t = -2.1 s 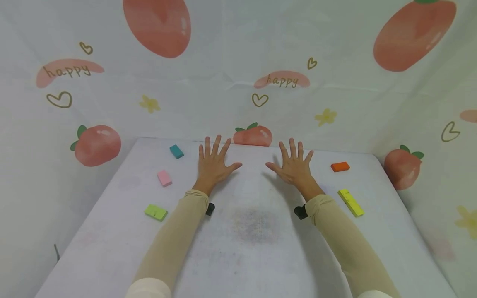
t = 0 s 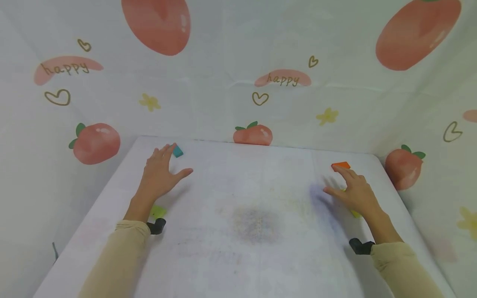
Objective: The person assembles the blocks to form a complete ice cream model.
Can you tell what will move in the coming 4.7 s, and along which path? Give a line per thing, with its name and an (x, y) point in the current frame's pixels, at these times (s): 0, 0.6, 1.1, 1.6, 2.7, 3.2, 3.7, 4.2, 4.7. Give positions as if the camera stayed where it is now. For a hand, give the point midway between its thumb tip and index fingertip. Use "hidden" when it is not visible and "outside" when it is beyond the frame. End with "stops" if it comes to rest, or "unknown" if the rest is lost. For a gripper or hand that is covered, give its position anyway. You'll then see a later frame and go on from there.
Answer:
lime green block: (157, 212) (157, 212) (157, 212) (157, 212) (159, 210) (165, 206) (175, 201) (183, 197) (191, 194)
long yellow block: (355, 212) (355, 212) (355, 212) (349, 202) (350, 202) (347, 202) (343, 201) (336, 199) (330, 198)
left hand: (179, 157) (167, 170) (161, 185) (156, 197) (158, 208) (164, 209) (174, 203) (182, 197) (189, 194)
right hand: (328, 180) (343, 188) (348, 195) (348, 199) (350, 202) (346, 202) (341, 201) (334, 199) (327, 198)

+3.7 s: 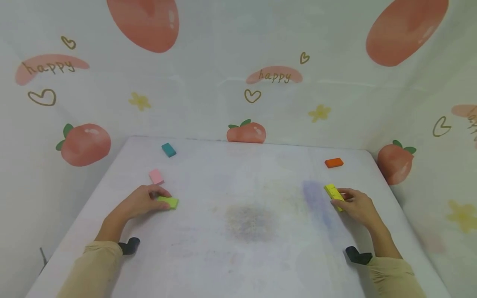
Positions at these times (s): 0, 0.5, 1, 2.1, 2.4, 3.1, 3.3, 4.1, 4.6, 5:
lime green block: (168, 202) (176, 198) (184, 194) (205, 183) (211, 180) (223, 177) (225, 176) (236, 174) (241, 174) (245, 174)
long yellow block: (335, 197) (329, 196) (322, 195) (316, 194) (312, 193) (307, 192) (304, 192) (290, 191) (281, 192) (272, 192)
left hand: (167, 204) (175, 198) (182, 194) (198, 183) (204, 180) (215, 178) (218, 177) (229, 173) (235, 173) (238, 172)
right hand: (335, 198) (328, 196) (321, 195) (315, 193) (313, 193) (306, 190) (303, 190) (289, 188) (281, 189) (272, 189)

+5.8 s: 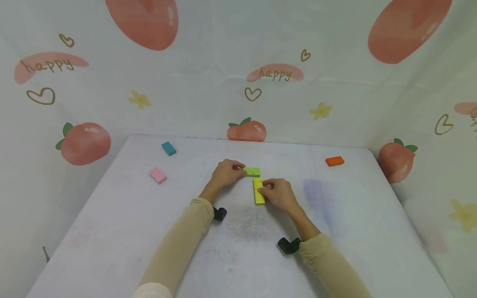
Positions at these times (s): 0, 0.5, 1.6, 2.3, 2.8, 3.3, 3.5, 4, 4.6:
left hand: (244, 170) (246, 170) (246, 172) (245, 171) (237, 166) (222, 162) (214, 162) (188, 162) (157, 165)
right hand: (258, 188) (254, 187) (254, 188) (256, 186) (268, 176) (284, 169) (291, 166) (309, 163) (326, 162)

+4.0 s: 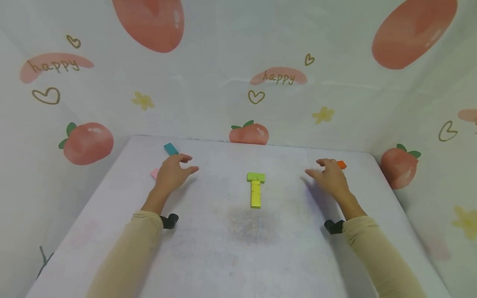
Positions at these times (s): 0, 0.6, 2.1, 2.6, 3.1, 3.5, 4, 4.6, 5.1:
pink block: (155, 174) (155, 174) (155, 174) (160, 175) (169, 175) (177, 174) (182, 173) (194, 171) (205, 169)
orange block: (341, 165) (341, 165) (335, 165) (334, 166) (328, 167) (323, 168) (319, 169) (312, 168) (305, 166)
left hand: (190, 163) (159, 166) (148, 174) (152, 174) (161, 174) (168, 174) (173, 172) (184, 169) (195, 167)
right hand: (311, 167) (329, 165) (337, 164) (337, 164) (332, 165) (328, 167) (323, 168) (317, 166) (310, 165)

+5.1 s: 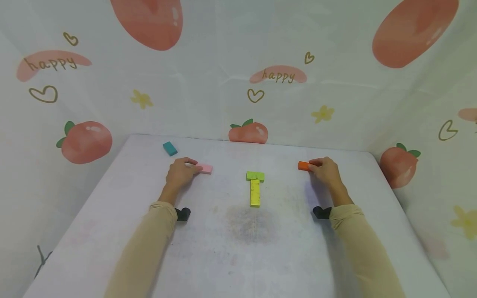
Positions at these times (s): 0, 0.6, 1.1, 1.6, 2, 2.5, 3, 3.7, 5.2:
pink block: (204, 168) (217, 167) (226, 167) (233, 167) (237, 167) (241, 169) (243, 167) (249, 166) (257, 168)
orange block: (305, 166) (297, 165) (290, 165) (283, 164) (278, 165) (274, 164) (270, 163) (266, 162) (257, 162)
left hand: (195, 166) (208, 166) (218, 167) (224, 166) (228, 167) (232, 167) (235, 165) (240, 163) (247, 166)
right hand: (309, 164) (301, 163) (293, 163) (286, 162) (280, 163) (276, 162) (272, 161) (268, 161) (260, 161)

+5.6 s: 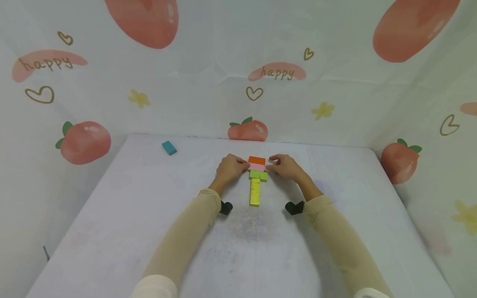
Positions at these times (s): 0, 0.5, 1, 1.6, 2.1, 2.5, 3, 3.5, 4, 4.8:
left hand: (246, 166) (246, 166) (246, 166) (246, 167) (245, 167) (241, 166) (230, 160) (214, 156) (196, 151) (172, 146)
right hand: (265, 164) (265, 171) (263, 171) (262, 170) (262, 170) (265, 172) (259, 182) (255, 174) stops

